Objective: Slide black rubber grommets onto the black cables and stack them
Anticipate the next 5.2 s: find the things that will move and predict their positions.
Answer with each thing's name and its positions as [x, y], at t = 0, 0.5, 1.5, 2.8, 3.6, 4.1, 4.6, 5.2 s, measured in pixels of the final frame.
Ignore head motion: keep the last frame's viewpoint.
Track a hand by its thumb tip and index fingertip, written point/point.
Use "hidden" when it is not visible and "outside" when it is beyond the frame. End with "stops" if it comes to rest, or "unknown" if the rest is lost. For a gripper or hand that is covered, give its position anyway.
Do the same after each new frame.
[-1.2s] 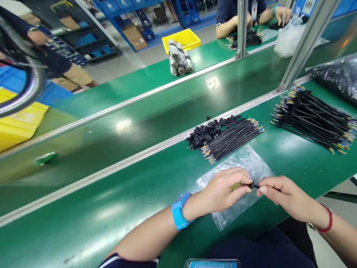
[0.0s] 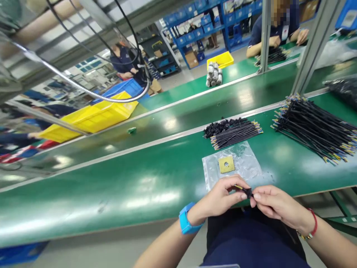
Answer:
black cable with colored wire ends: [266, 203] [316, 120] hidden hidden hidden hidden hidden hidden
black cable with colored wire ends: hidden hidden [233, 141] [245, 168] [239, 178] [240, 169] [294, 141] hidden
black rubber grommet: hidden hidden [202, 141] [213, 169] [224, 178] [226, 170] [275, 131] hidden
left hand: [248, 197]/[250, 191] [198, 182]/[200, 180] [204, 143]/[203, 142] [214, 170]/[218, 166] [222, 180]/[227, 178] [225, 173]/[224, 171] [221, 159]/[221, 152] [209, 137]/[208, 136]
right hand: [253, 194]/[251, 208] [305, 98]/[306, 102] [230, 142]/[229, 142] [235, 172]/[227, 171] [225, 178]/[237, 189] [230, 173]/[229, 174] [275, 140]/[277, 136] [229, 143]/[230, 144]

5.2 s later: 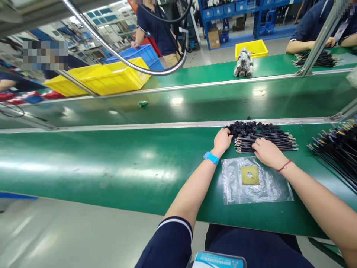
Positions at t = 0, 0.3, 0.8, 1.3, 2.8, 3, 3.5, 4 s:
black cable with colored wire ends: [266, 150] [267, 150] [282, 165] [281, 179] [280, 194] [334, 166] hidden hidden
black rubber grommet: hidden [228, 137] [232, 149] [237, 167] [259, 188] [308, 155] hidden hidden
left hand: [231, 136]/[231, 135] [228, 141]/[229, 138] [223, 163]/[225, 162] [233, 166]/[234, 162] [255, 190]/[259, 183] [239, 164]/[240, 155] [231, 140]/[234, 139] [229, 142]/[232, 139]
right hand: [256, 150]/[255, 151] [256, 152]/[256, 154] [267, 166]/[257, 162] [266, 173]/[258, 171] [263, 188]/[264, 196] [311, 164]/[311, 160] [294, 158]/[292, 150] [255, 153]/[255, 156]

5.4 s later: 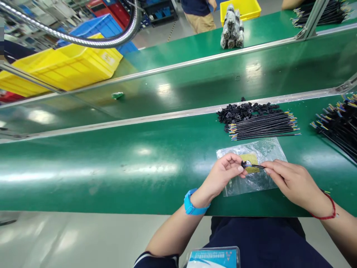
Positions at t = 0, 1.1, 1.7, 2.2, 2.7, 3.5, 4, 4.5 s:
black cable with colored wire ends: [279, 170] [302, 178] [356, 149] hidden hidden hidden hidden hidden
black rubber grommet: [244, 165] [272, 166] [320, 129] hidden hidden hidden hidden hidden
black cable with colored wire ends: hidden hidden hidden [266, 136] [282, 133] [298, 163] [276, 166] [273, 166]
black rubber grommet: hidden hidden hidden [225, 117] [225, 115] [236, 147] [241, 152] [245, 157]
left hand: [247, 169]/[243, 165] [259, 180]/[264, 165] [220, 151]/[221, 146] [225, 120]/[226, 120] [225, 119]/[225, 117] [238, 148]/[235, 144] [241, 152]/[241, 148] [247, 158]/[245, 153]
right hand: [268, 171]/[260, 167] [280, 167]/[278, 169] [315, 132]/[314, 128] [258, 136]/[256, 135] [269, 136]/[257, 131] [269, 164]/[259, 161] [263, 165]/[256, 159] [260, 165]/[254, 160]

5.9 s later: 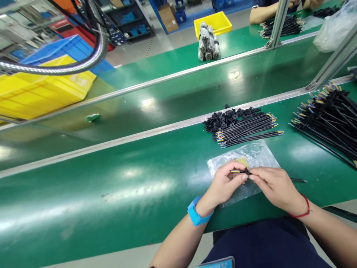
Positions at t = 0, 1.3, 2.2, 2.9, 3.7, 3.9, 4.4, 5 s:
black cable with colored wire ends: [269, 176] [332, 179] stops
black rubber grommet: [247, 172] [327, 176] stops
black cable with colored wire ends: hidden [253, 137] [282, 160] [274, 161] [276, 169] [268, 168] [265, 168] [266, 181]
black rubber grommet: hidden [212, 129] hidden [232, 154] [230, 156] [230, 157] [235, 164] [240, 179]
left hand: [248, 177]/[245, 173] [212, 132]/[215, 129] [205, 159]/[209, 157] [233, 158]/[232, 154] [230, 161]/[231, 157] [229, 159]/[229, 157] [238, 170]/[234, 167] [239, 182]/[240, 185]
right hand: [252, 177]/[249, 181] [240, 140]/[241, 141] [261, 159]/[249, 156] [257, 162]/[249, 157] [250, 167]/[243, 163] [249, 165]/[242, 161] [248, 169]/[244, 168] [246, 179]/[251, 190]

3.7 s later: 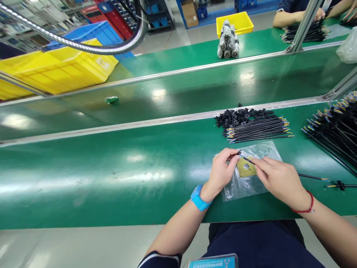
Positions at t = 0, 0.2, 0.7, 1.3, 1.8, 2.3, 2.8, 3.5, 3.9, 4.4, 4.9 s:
black cable with colored wire ends: [351, 186] [351, 186] [351, 186] [351, 186] [351, 186] [351, 186] [351, 186] outside hidden hidden hidden
black cable with colored wire ends: [284, 172] [276, 169] [273, 168] [273, 182] [275, 171] [296, 166] [355, 152] hidden hidden hidden hidden
black rubber grommet: [239, 153] [239, 153] [243, 161] [246, 176] [252, 164] [266, 152] hidden hidden hidden hidden hidden
black cable with colored wire ends: hidden hidden hidden hidden hidden hidden hidden hidden hidden [265, 139] [276, 143]
left hand: [238, 157]/[240, 154] [238, 155]/[238, 154] [246, 167]/[242, 164] [246, 179]/[245, 182] [250, 174]/[248, 165] [244, 169]/[244, 158] [242, 169]/[246, 169] [242, 168]/[245, 169] [221, 150]/[223, 149] [216, 144]/[218, 141] [224, 137]/[226, 137]
right hand: [258, 166]/[251, 161] [257, 164]/[250, 159] [256, 167]/[252, 167] [253, 177]/[256, 189] [255, 170]/[254, 171] [273, 156]/[271, 154] [328, 139]/[329, 136] outside/[356, 152] [316, 139]/[315, 133] [253, 140]/[253, 141] [269, 149]/[254, 142]

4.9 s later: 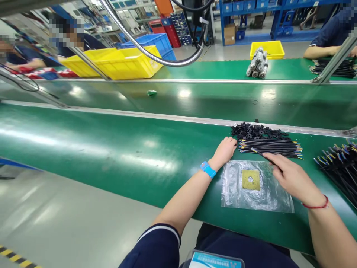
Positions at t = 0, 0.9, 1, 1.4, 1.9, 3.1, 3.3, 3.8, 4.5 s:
black cable with colored wire ends: [284, 165] [281, 190] [281, 190] [284, 193] [282, 203] hidden hidden hidden hidden
black rubber grommet: [235, 141] [249, 165] [250, 166] [254, 172] [259, 186] hidden hidden hidden hidden
black cable with colored wire ends: hidden hidden hidden hidden hidden [268, 154] [269, 153] [271, 160] [276, 186]
black rubber grommet: hidden hidden hidden hidden hidden hidden hidden [233, 149] [245, 165]
left hand: [235, 146]/[237, 147] [249, 165]/[252, 163] [250, 166]/[251, 164] [254, 173]/[252, 171] [258, 187]/[260, 186] [238, 137]/[242, 134] [244, 136]/[247, 134] [235, 148]/[232, 147] [245, 166]/[250, 162]
right hand: [276, 168]/[263, 158] [271, 184]/[263, 176] [270, 184]/[262, 176] [266, 183]/[261, 178] [266, 189]/[264, 203] [290, 163]/[288, 157] [260, 156]/[257, 153] [260, 158]/[258, 158] [264, 177]/[257, 173]

